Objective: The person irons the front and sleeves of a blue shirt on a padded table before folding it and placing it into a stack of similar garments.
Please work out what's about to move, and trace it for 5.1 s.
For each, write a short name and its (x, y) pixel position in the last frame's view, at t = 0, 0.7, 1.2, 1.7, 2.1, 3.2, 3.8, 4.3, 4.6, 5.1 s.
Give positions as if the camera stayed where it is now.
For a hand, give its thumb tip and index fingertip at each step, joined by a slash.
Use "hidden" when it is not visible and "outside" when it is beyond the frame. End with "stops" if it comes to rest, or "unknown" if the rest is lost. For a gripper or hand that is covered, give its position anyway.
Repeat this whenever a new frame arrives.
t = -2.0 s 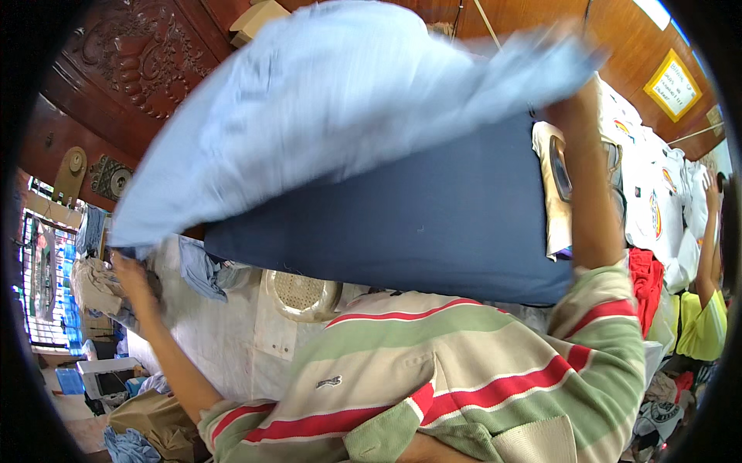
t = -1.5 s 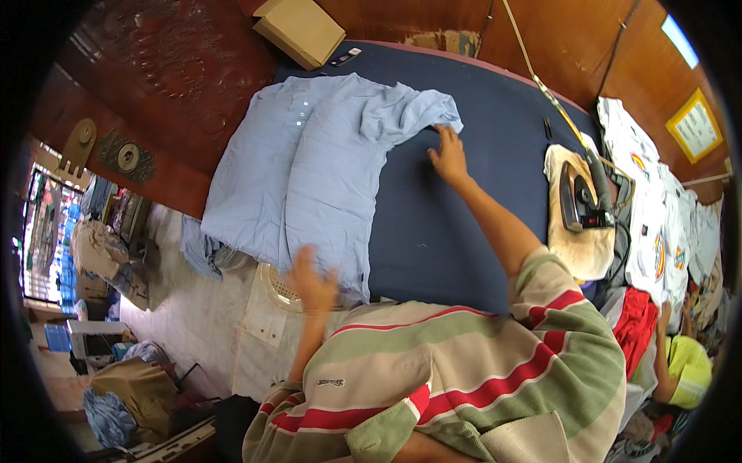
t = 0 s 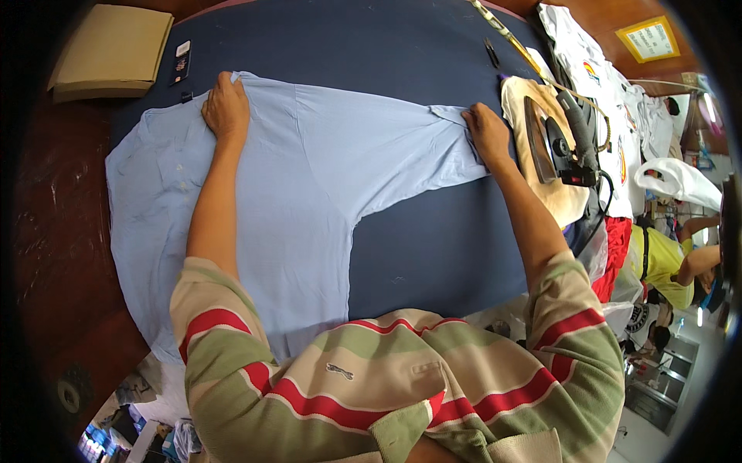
light blue shirt: (272, 203) (257, 198) (262, 194) (245, 205) (254, 200) (261, 194) (271, 195) (251, 194) (259, 195) (274, 203)
left hand: (240, 80)/(230, 77) (350, 202)/(350, 174) (360, 219)/(360, 218) (349, 177)/(346, 152) (259, 101)/(231, 104) (237, 107)/(221, 89) (307, 96)/(309, 85) (370, 138)/(366, 108) (412, 119)/(414, 106) (407, 216)/(405, 197)
right hand: (462, 114)/(470, 115) (477, 188)/(476, 184) (476, 186)/(478, 184) (484, 170)/(488, 159) (447, 148)/(455, 142) (412, 234)/(413, 224) (434, 121)/(441, 116) (442, 196)/(443, 174) (445, 216)/(448, 212) (467, 208)/(469, 199)

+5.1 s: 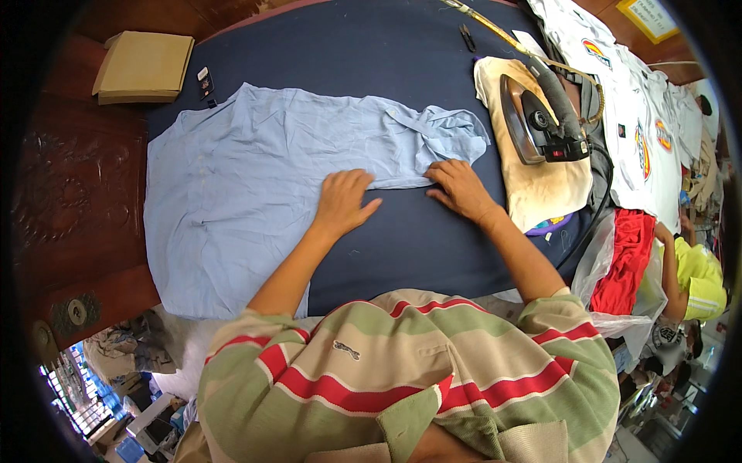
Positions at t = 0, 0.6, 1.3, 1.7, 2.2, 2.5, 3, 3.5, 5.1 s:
light blue shirt: (257, 183) (248, 192) (246, 205) (243, 196) (234, 200) (223, 190) (245, 184) (226, 193) (226, 193)
left hand: (373, 197)/(370, 179) (328, 203)/(329, 192) (425, 200)/(422, 195) (317, 206)/(310, 197) (303, 173)/(302, 171) (307, 116)/(307, 99) (300, 93)/(297, 91) (341, 130)/(337, 102) (330, 202)/(316, 187)
right hand: (433, 190)/(433, 179) (433, 188)/(428, 178) (382, 128)/(375, 117) (390, 156)/(385, 136) (384, 150)/(379, 126) (362, 135)/(359, 113) (381, 144)/(378, 122) (382, 143)/(379, 116) (538, 92)/(548, 84)

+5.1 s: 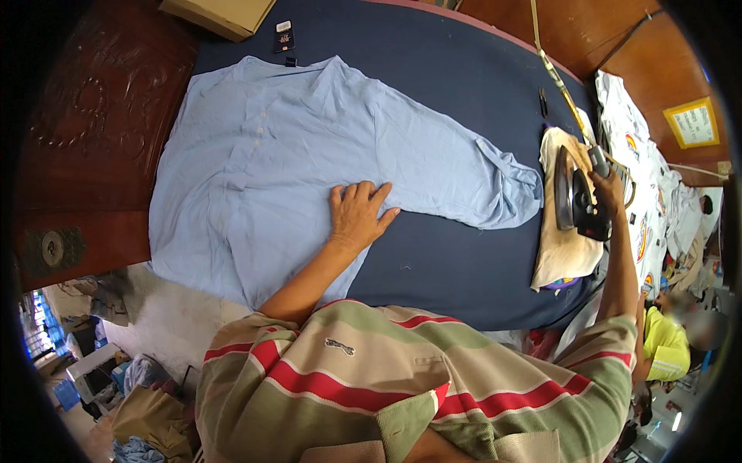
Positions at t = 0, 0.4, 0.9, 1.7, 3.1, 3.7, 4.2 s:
steam iron: (581, 197) (453, 178) (413, 125) (465, 160) (459, 171) (448, 159) (440, 179)
left hand: (395, 209)/(385, 189) (380, 95)/(377, 75) (367, 90)/(368, 77) (396, 92)/(393, 84) (371, 176)/(369, 160) (373, 187)/(378, 177) (369, 198)/(377, 185)
right hand: (590, 175)/(598, 170) (456, 150)/(469, 123) (401, 75)/(424, 82) (468, 115)/(485, 121) (461, 132)/(475, 127) (450, 121)/(462, 117) (440, 144)/(451, 127)

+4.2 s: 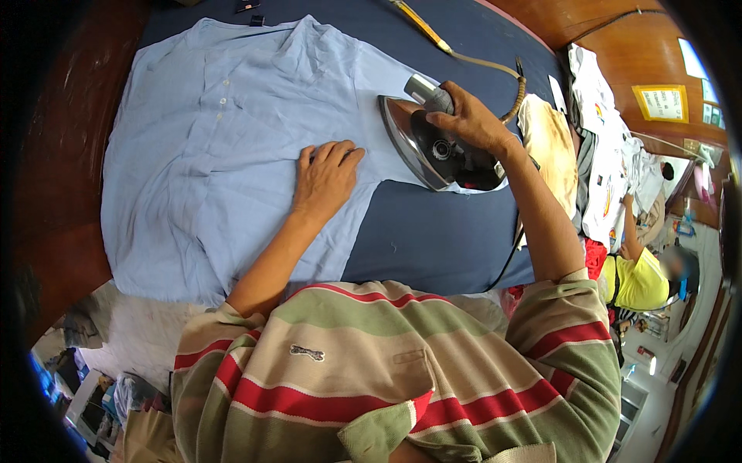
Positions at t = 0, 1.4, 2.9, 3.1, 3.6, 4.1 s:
light blue shirt: (267, 148) (267, 148) (270, 140) (275, 142) (274, 176) (413, 212)
steam iron: (436, 145) (556, 165) stops
left hand: (352, 167)/(359, 153) (356, 147)/(350, 144) (356, 151)/(349, 146) (358, 146)/(352, 144) (419, 187)/(419, 171) (571, 259)/(572, 241)
right hand: (434, 108)/(440, 90) (573, 142)/(578, 140) (372, 139)/(375, 133) (373, 146)/(377, 138) (436, 175)/(421, 185) (522, 235)/(495, 209)

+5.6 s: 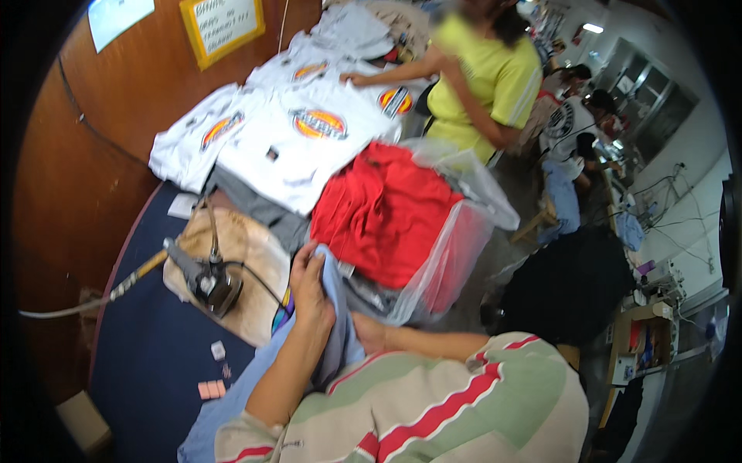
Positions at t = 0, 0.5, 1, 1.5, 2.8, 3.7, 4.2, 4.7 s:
light blue shirt: (257, 376) (250, 384) (257, 371) (256, 372) (197, 453) (218, 430) stops
small piece of masking tape: hidden hidden hidden hidden hidden (309, 300) (295, 312) (265, 352)
left hand: (325, 252)/(317, 240) (329, 259)/(318, 247) (328, 258)/(316, 246) (327, 260)/(317, 246) (179, 405)/(164, 397) (254, 375)/(249, 363) (251, 374)/(244, 361) (252, 372)/(252, 362)
right hand: (330, 312)/(311, 329) (328, 313)/(310, 326) (324, 312)/(307, 323) (321, 316)/(305, 326) (239, 397)/(227, 381) (309, 296)/(312, 292) (293, 310)/(294, 310) (262, 350)/(262, 349)

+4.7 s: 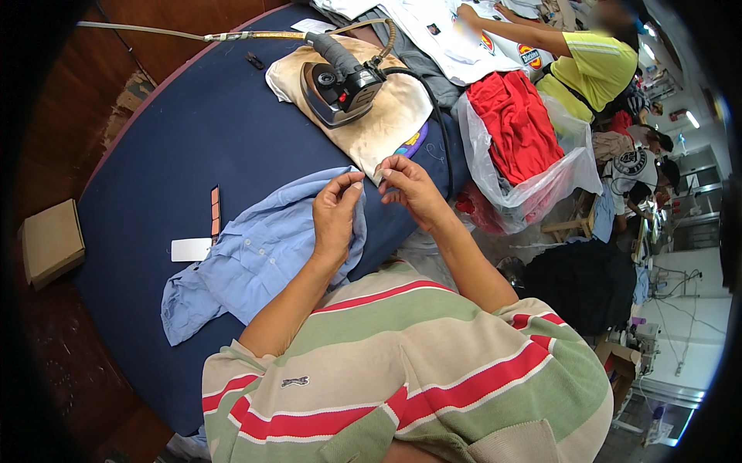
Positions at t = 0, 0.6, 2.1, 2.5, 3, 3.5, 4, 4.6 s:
light blue shirt: (267, 249) (263, 246) (238, 264) (239, 263) (239, 264) (240, 264) (246, 268) (231, 282)
small piece of masking tape: (379, 174) (363, 180) (334, 215) (356, 191) (341, 194) hidden hidden hidden
left hand: (359, 187)/(362, 177) (358, 189)/(352, 168) (315, 209)/(316, 184) (328, 195)/(322, 175) (334, 189)/(328, 169) (335, 189)/(328, 170) (335, 189)/(325, 171) (306, 210)/(296, 190)
right hand: (380, 170)/(376, 170) (366, 174)/(362, 175) (335, 208)/(330, 206) (355, 184)/(354, 186) (347, 192)/(347, 183) (345, 191)/(345, 179) (344, 193)/(345, 183) (315, 214)/(314, 202)

